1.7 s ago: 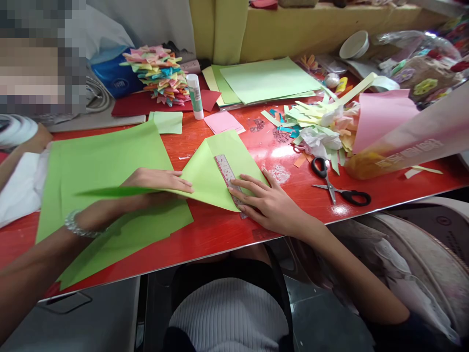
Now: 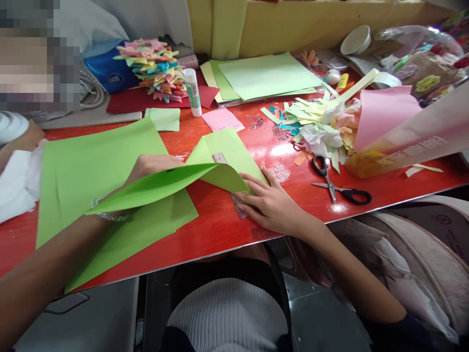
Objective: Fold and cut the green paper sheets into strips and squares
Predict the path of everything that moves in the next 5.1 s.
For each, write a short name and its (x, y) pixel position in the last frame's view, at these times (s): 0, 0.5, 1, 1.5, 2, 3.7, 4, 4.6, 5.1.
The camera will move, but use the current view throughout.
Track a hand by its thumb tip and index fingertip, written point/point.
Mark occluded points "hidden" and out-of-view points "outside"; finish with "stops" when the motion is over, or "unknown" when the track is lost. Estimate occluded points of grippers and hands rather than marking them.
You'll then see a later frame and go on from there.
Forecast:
green creased paper sheet: (187, 178) (165, 140) (189, 203) (189, 206) (193, 207) hidden (172, 190) (207, 187) (193, 199)
small pink patterned ruler: (234, 196) (231, 187) (230, 184) (225, 175) (229, 174) (231, 180) (227, 172) (230, 177) (233, 181)
left hand: (181, 175)/(185, 172) (183, 164)/(185, 155) (183, 173)/(198, 172) (182, 174)/(197, 171) (189, 185)/(206, 167) unknown
right hand: (242, 205)/(231, 196) (242, 205)/(226, 192) (242, 196)/(226, 189) (235, 172)/(220, 165) (219, 161)/(204, 151) (218, 159)/(215, 163) (217, 159)/(204, 151) (216, 168)/(205, 153) (218, 158)/(203, 150)

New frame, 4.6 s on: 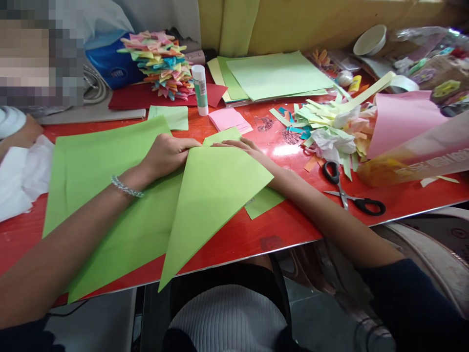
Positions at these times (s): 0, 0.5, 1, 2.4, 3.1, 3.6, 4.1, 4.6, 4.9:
green creased paper sheet: (213, 191) (198, 203) (194, 203) (198, 203) (197, 199) (195, 196) (176, 161) (183, 136) (193, 170)
small pink patterned ruler: (237, 181) (241, 186) (238, 184) (233, 173) (233, 173) (232, 172) (232, 173) (242, 174) (242, 174)
left hand: (197, 149)/(203, 152) (204, 155)/(211, 152) (203, 151)/(210, 150) (199, 149)/(206, 150) (204, 139)/(207, 142) (204, 140)/(206, 141) (185, 85)/(184, 80) (152, 22)/(154, 14) (172, 94)/(174, 82)
right hand: (223, 171)/(211, 155) (225, 161)/(210, 151) (224, 161)/(210, 151) (217, 147)/(201, 140) (219, 147)/(201, 140) (217, 148)/(201, 140) (218, 147)/(204, 140) (232, 112)/(208, 127) (212, 144)/(224, 154)

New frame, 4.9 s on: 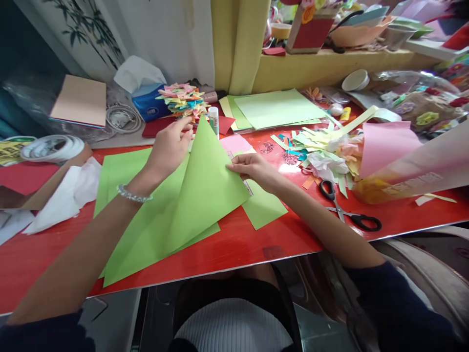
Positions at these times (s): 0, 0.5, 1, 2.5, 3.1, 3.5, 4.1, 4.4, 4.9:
green creased paper sheet: (207, 186) (207, 197) (187, 175) (265, 91) (228, 167) (214, 190) (214, 202) (218, 203) (207, 208)
small pink patterned ruler: (248, 188) hidden hidden (185, 186) (169, 187) stops
left hand: (196, 131)/(197, 121) (185, 189)/(184, 163) (151, 175)/(150, 171) (180, 168)/(179, 176) (191, 86)/(188, 93) (190, 164)/(194, 159) (204, 216)/(215, 200) (210, 227)/(221, 209) (212, 229)/(223, 214)
right hand: (224, 166)/(233, 173) (225, 160)/(236, 167) (229, 158)/(238, 166) (293, 122)/(306, 128) (266, 137)/(262, 141) (253, 178)/(267, 182) (233, 214)/(227, 201) (247, 214)/(233, 203) (226, 198)/(211, 182)

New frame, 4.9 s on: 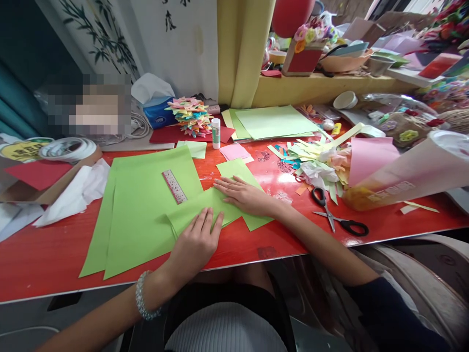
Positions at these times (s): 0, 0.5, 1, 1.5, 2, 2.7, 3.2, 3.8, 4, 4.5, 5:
green creased paper sheet: (207, 208) (206, 210) (206, 211) (208, 218) (209, 219) (229, 194) (236, 211) (235, 213) (235, 215) (234, 217) (231, 225)
left hand: (210, 228)/(221, 215) (219, 229)/(220, 219) (220, 229)/(219, 222) (217, 204)/(221, 192) (214, 202)/(221, 190) (223, 179)/(222, 170) (223, 170)/(222, 163) (219, 163)/(219, 162) (220, 164)/(220, 163) (215, 161)/(215, 168) (215, 165)/(218, 172)
right hand: (224, 200)/(212, 185) (224, 204)/(210, 187) (225, 205)/(212, 189) (224, 208)/(218, 179) (227, 210)/(222, 179) (245, 166)/(237, 168) (240, 160)/(238, 168) (240, 161)/(237, 168) (240, 161)/(238, 167) (245, 156)/(252, 175) (212, 161)/(209, 163)

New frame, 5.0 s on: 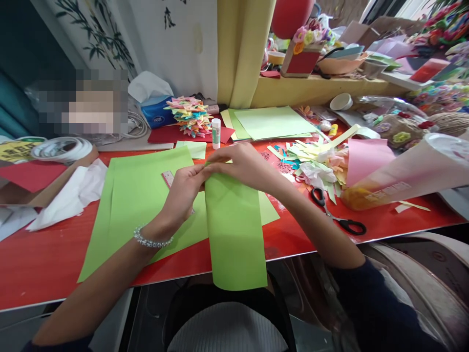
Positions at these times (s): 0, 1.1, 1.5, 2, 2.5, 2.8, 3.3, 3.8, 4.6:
green creased paper sheet: (234, 227) (243, 210) (240, 207) (250, 198) (250, 204) (234, 174) (229, 168) (224, 197) (225, 202)
left hand: (219, 167)/(221, 173) (229, 232)/(228, 245) (241, 164)/(236, 170) (231, 206)/(228, 212) (241, 188)/(235, 182) (223, 165)/(212, 175) (198, 170)/(215, 167) (213, 165)/(210, 163) (207, 159)/(206, 161)
right hand: (215, 163)/(211, 164) (233, 160)/(237, 167) (237, 154)/(243, 164) (247, 151)/(251, 159) (237, 152)/(244, 161) (263, 121)/(248, 135) (248, 135)/(240, 143) (228, 149)/(227, 157) (224, 150)/(234, 161)

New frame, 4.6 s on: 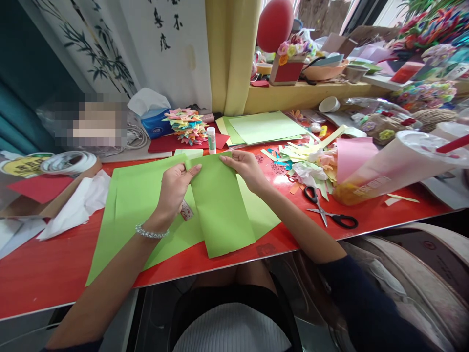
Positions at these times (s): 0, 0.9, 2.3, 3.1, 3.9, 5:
green creased paper sheet: (221, 203) (221, 205) (226, 201) (226, 204) (232, 203) (229, 238)
left hand: (203, 165)/(203, 166) (202, 164)/(202, 168) (203, 166)/(202, 171) (204, 168)/(203, 173) (219, 182)/(217, 188) (213, 271)/(214, 283)
right hand: (218, 156)/(228, 165) (217, 158)/(234, 165) (221, 156)/(240, 162) (228, 147)/(229, 145) (210, 152)/(213, 156) (210, 193)/(211, 190)

